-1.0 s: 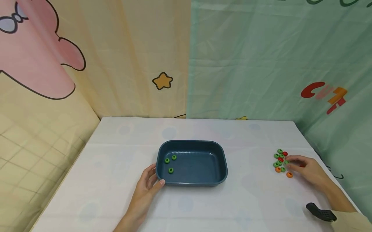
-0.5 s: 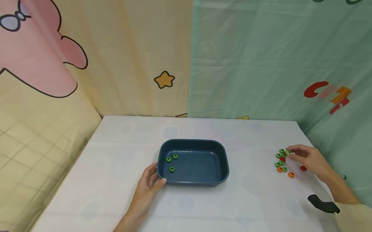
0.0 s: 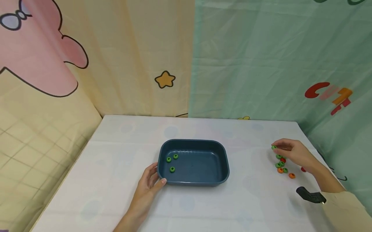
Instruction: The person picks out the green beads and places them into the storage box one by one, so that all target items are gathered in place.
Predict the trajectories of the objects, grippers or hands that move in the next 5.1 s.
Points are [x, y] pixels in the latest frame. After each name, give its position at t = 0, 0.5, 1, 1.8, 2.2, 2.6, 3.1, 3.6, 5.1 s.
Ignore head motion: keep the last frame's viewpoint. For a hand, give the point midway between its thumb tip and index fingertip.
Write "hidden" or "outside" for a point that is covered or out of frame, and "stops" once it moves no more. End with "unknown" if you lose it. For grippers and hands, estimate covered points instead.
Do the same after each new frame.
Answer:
green bead: [274, 147] [261, 144] [249, 143] [230, 140] [217, 137] [203, 138] [190, 139] [182, 152] [182, 152]
right hand: [273, 149] [260, 145] [248, 144] [229, 141] [216, 139] [201, 139] [189, 142] [184, 141] [223, 140]

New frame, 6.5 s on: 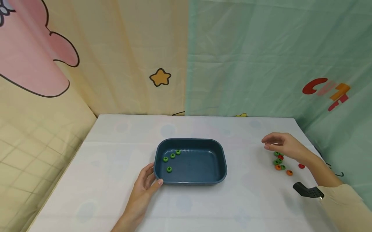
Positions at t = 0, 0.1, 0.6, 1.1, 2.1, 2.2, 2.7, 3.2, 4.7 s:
green bead: [282, 168] [282, 168] [282, 168] [282, 168] [283, 169] [283, 168] [284, 162] [272, 156] [234, 141]
right hand: [264, 144] [268, 145] [280, 154] [284, 163] [281, 170] [282, 170] [282, 164] [270, 157] [232, 144]

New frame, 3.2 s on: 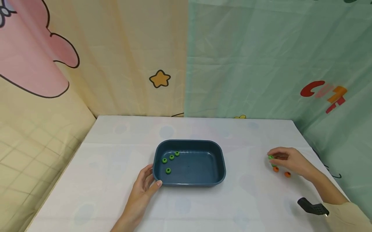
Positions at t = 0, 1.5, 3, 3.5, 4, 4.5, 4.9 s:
green bead: [271, 157] [232, 142] [176, 149] [209, 151] stops
right hand: [269, 159] [230, 145] [180, 143] [196, 142] [215, 143] [233, 144] [247, 148]

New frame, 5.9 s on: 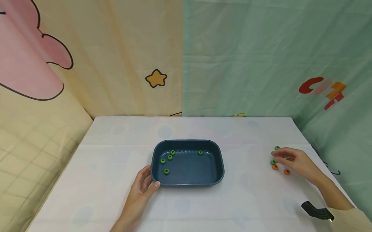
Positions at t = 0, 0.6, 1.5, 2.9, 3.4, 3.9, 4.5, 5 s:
green bead: hidden [276, 161] [274, 159] [252, 148] [240, 144] [231, 141] [220, 139] [208, 140]
right hand: [275, 157] [279, 161] [276, 163] [251, 151] [239, 146] [230, 144] [219, 142] [207, 143]

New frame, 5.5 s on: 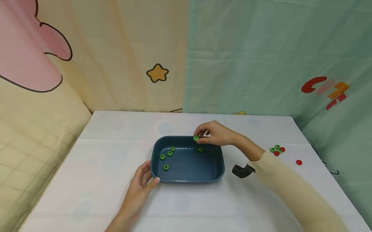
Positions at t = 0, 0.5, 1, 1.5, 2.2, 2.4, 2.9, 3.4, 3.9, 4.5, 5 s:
green bead: [196, 138] [183, 140] [178, 149] stops
right hand: [195, 141] [182, 142] [184, 141] [199, 139] [216, 139] [222, 138] [238, 140] [254, 145] [267, 152] [271, 159] [272, 163]

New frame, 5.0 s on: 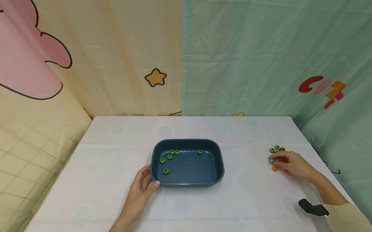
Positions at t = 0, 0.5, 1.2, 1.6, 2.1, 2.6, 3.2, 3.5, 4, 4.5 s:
green bead: [271, 161] [271, 158] [256, 152] [249, 149] [242, 147] [233, 145] [219, 142] [208, 141] [191, 141] [181, 143]
right hand: [272, 163] [270, 162] [255, 154] [249, 152] [243, 150] [232, 148] [218, 144] [207, 144] [190, 144] [180, 146]

